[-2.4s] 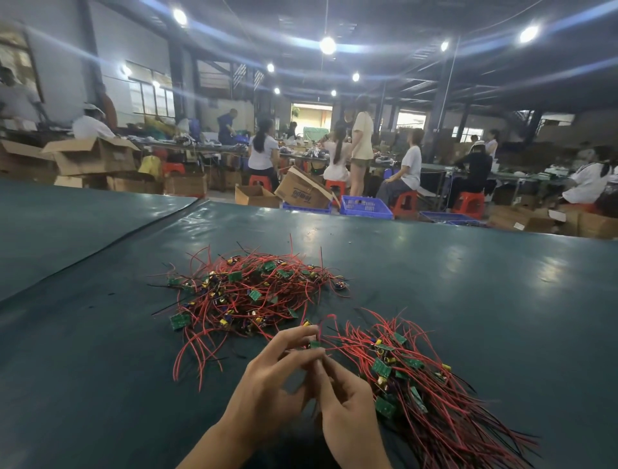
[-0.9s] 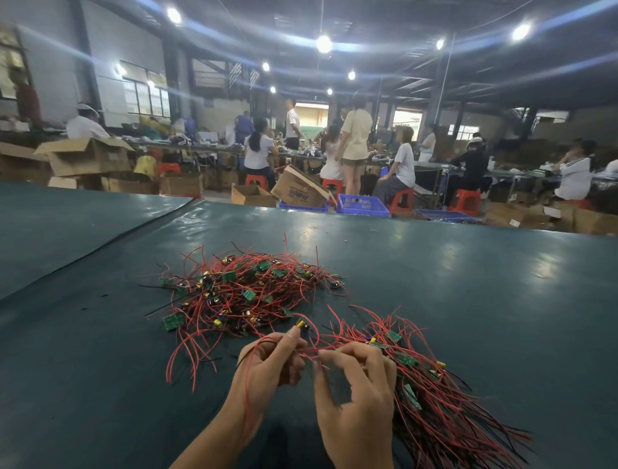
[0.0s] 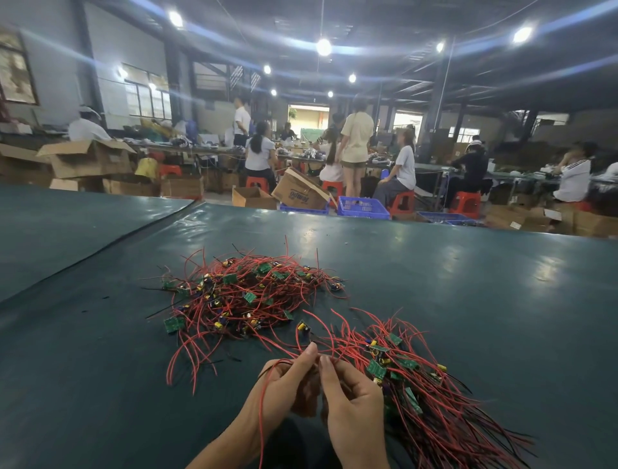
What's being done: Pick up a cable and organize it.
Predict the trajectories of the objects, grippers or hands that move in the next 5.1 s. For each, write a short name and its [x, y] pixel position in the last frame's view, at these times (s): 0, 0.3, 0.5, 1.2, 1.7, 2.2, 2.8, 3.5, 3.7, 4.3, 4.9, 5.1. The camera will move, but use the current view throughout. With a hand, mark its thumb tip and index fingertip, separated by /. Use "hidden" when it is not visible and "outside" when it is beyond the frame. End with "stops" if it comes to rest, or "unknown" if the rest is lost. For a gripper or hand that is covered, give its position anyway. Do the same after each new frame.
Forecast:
small circuit board with red and black wires: [311, 362] [310, 365] [306, 365] [302, 361] [301, 359] [304, 366] [294, 326] [313, 364] [312, 366] [317, 359] [310, 364] [308, 362]
left hand: [321, 343]/[326, 388] [324, 353]/[330, 383] [329, 358]/[326, 387] [318, 358]/[313, 385] [331, 352]/[318, 377] [327, 363]/[316, 388] [295, 329]/[303, 344] [318, 355]/[304, 383] [313, 345]/[305, 390] [321, 348]/[326, 378] [318, 353]/[313, 385] [308, 348]/[307, 384]
right hand: [318, 359]/[306, 360] [325, 356]/[309, 364] [327, 356]/[306, 369] [359, 346]/[335, 348] [333, 347]/[314, 369] [357, 344]/[341, 346] [370, 339]/[350, 336] [322, 353]/[298, 387] [319, 356]/[303, 380] [324, 353]/[312, 360] [358, 339]/[349, 346] [376, 336]/[367, 341]

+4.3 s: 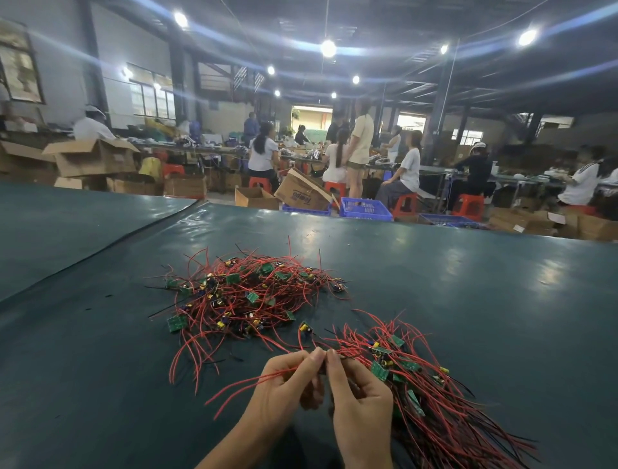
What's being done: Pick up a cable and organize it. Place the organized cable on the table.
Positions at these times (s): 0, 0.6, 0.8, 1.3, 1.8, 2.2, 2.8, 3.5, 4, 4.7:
small circuit board with red and black wires: [320, 360] [313, 366] [311, 363] [323, 366] [317, 366] [317, 372] [386, 357] [384, 350] hidden hidden
small circuit board with red and black wires: [305, 329] [305, 329] [305, 329] [305, 329] [305, 329] [305, 329] [305, 329] [305, 329] [307, 338] [314, 380]
left hand: [323, 349]/[328, 380] [321, 355]/[316, 386] [311, 349]/[310, 385] [330, 354]/[319, 390] [322, 356]/[316, 388] [329, 350]/[322, 399] [291, 353]/[289, 352] [311, 342]/[300, 326] [305, 339]/[298, 339] [306, 372]/[311, 363]
right hand: [327, 354]/[315, 361] [361, 341]/[352, 348] [379, 338]/[369, 343] [325, 350]/[309, 364] [389, 334]/[378, 330] [325, 355]/[295, 397] [393, 352]/[363, 344] [370, 345]/[362, 336] [351, 351]/[349, 339] [317, 356]/[301, 366]

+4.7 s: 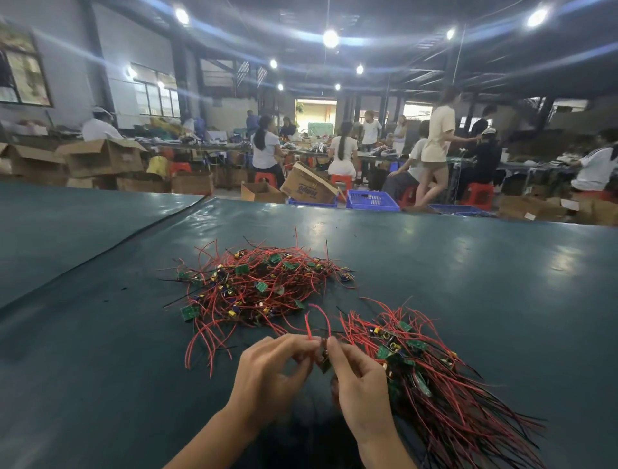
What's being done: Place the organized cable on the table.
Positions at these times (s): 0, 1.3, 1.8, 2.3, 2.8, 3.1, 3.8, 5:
small circuit board with red and black wires: [322, 352] [324, 345] [325, 353] [320, 346] [318, 338] [319, 343] [302, 331] [315, 346]
left hand: [315, 354]/[319, 345] [310, 332]/[307, 336] [329, 345]/[336, 363] [324, 349]/[327, 350] [334, 349]/[328, 343] [335, 349]/[331, 345] [308, 326]/[323, 330] [326, 337]/[334, 362]
right hand: [326, 338]/[310, 348] [339, 337]/[327, 348] [338, 338]/[323, 346] [373, 327]/[363, 327] [342, 328]/[330, 340] [359, 327]/[343, 329] [336, 325]/[316, 348] [324, 344]/[317, 349]

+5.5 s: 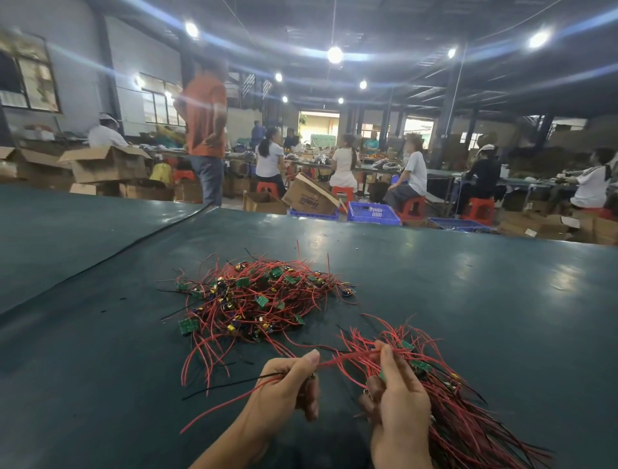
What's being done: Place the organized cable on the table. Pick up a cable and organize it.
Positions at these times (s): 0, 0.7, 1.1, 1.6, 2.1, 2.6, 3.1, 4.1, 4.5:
small circuit board with red and black wires: [307, 369] [314, 375] [325, 382] [395, 366] [391, 372] hidden hidden hidden hidden
small circuit board with red and black wires: [188, 326] [188, 326] [188, 326] [188, 326] [188, 326] [222, 337] [250, 340] [311, 348] [324, 361]
left hand: [322, 352]/[317, 401] [329, 356]/[313, 412] [331, 361]/[332, 415] [297, 346]/[292, 357] [243, 350]/[238, 334] [283, 345]/[282, 347] [338, 375]/[339, 375] [307, 353]/[311, 339] [325, 359]/[325, 366]
right hand: [377, 344]/[366, 345] [392, 343]/[376, 339] [328, 360]/[318, 401] [413, 359]/[381, 377] [438, 367]/[383, 353] [372, 355]/[342, 363] [304, 385]/[297, 400] [345, 356]/[338, 347] [331, 360]/[317, 368]

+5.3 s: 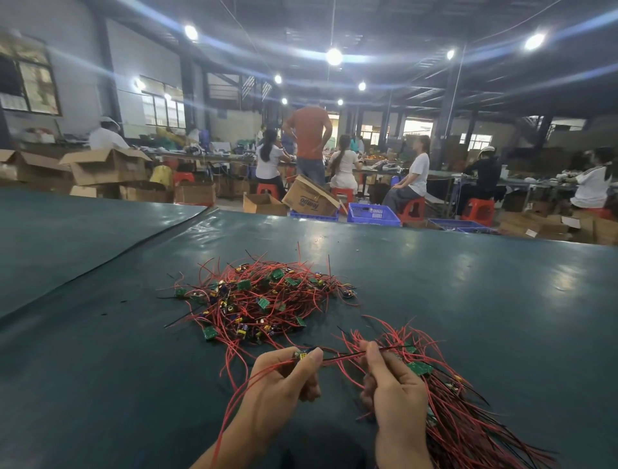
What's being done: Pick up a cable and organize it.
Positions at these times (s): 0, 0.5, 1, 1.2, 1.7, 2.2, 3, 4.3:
small circuit board with red and black wires: [304, 356] [307, 354] [304, 355] [298, 350] [304, 369] [322, 379] [321, 376] [314, 370]
left hand: [327, 348]/[316, 387] [322, 351]/[322, 381] [328, 351]/[317, 387] [310, 345]/[322, 356] [302, 331]/[310, 379] [319, 350]/[321, 394] [341, 366]/[330, 406] [325, 362]/[310, 403]
right hand: [365, 343]/[355, 344] [351, 348]/[336, 365] [396, 345]/[378, 345] [394, 343]/[374, 345] [334, 353]/[304, 373] [320, 371]/[317, 378] [340, 357]/[336, 365] [395, 338]/[371, 332]

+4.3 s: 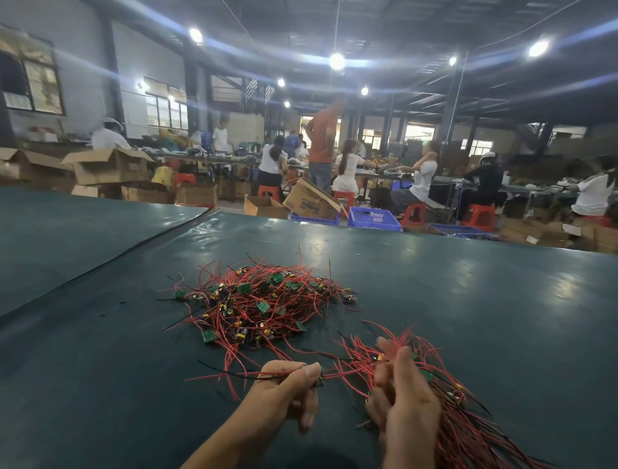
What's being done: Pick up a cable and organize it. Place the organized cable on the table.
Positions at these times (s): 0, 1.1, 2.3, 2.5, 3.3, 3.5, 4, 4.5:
small circuit board with red and black wires: [209, 336] [209, 336] [324, 343] [308, 361] [327, 369] [322, 372] [314, 377] [304, 372]
left hand: [326, 370]/[309, 411] [250, 357]/[249, 349] [324, 361]/[317, 394] [304, 352]/[316, 351] [318, 367]/[332, 352] [322, 359]/[326, 362] [321, 357]/[321, 404] [317, 362]/[325, 393]
right hand: [396, 346]/[372, 340] [381, 360]/[371, 353] [329, 383]/[327, 366] [328, 383]/[311, 370] [342, 366]/[326, 375] [337, 373]/[321, 376] [352, 358]/[345, 357] [344, 362]/[333, 371]

